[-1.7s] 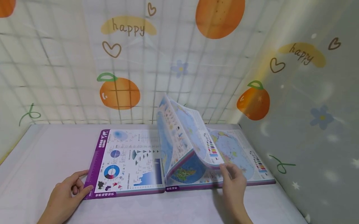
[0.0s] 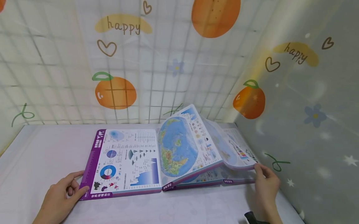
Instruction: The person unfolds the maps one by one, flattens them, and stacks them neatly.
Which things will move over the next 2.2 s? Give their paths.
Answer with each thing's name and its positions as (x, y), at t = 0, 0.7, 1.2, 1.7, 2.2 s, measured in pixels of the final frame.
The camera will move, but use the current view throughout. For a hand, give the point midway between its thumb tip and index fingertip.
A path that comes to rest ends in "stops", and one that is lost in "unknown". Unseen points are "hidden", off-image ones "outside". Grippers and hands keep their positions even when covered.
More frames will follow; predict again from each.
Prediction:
purple-edged folding world map: (179, 148) (181, 151) (181, 154) stops
right hand: (265, 160) (274, 163) (279, 164) stops

